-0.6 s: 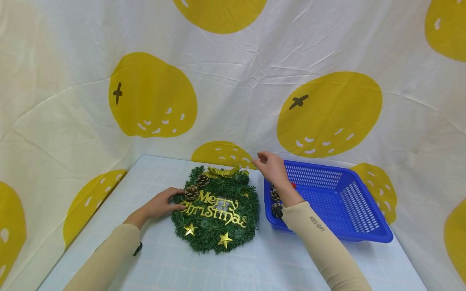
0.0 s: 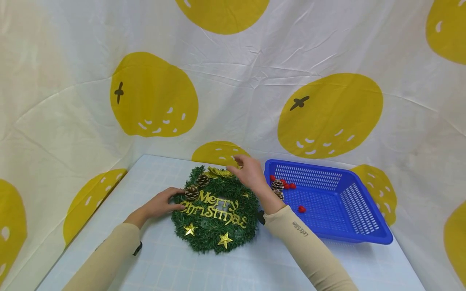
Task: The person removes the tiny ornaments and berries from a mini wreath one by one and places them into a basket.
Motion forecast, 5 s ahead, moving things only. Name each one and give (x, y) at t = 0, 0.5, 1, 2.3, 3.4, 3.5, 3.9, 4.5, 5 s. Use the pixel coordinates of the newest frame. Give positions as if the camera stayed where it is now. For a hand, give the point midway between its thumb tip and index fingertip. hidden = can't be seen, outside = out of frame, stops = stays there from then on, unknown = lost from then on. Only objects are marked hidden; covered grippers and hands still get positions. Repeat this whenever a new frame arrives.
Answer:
small brown pine cone: (192, 193) (192, 193) (192, 193) (192, 192) (195, 189) (198, 187) (208, 173) (229, 155) (250, 149)
right hand: (228, 162) (212, 175) (202, 188) (191, 193) (193, 189) (194, 188) (205, 173) (227, 154) (248, 148)

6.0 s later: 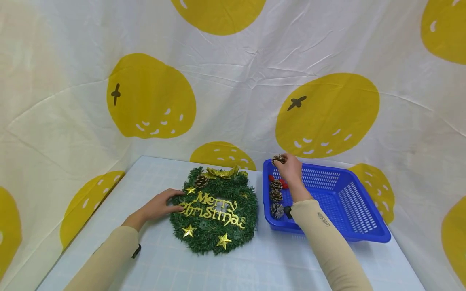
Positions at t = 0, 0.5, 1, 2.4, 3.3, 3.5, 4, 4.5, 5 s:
small brown pine cone: (280, 159) (286, 169) (290, 178) (290, 191) stops
right hand: (280, 158) (286, 169) (290, 176) (241, 156) (211, 173) (208, 176) (202, 179) stops

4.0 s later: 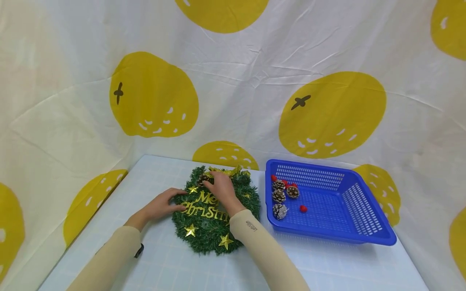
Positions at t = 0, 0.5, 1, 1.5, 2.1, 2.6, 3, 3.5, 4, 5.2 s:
small brown pine cone: (205, 180) (205, 179) (205, 177) (205, 177) (205, 177) (212, 169) (227, 156) (247, 154) (266, 155) (306, 177)
right hand: (204, 178) (203, 178) (203, 176) (201, 176) (200, 177) (207, 168) (222, 156) (241, 154) (264, 154) (304, 178)

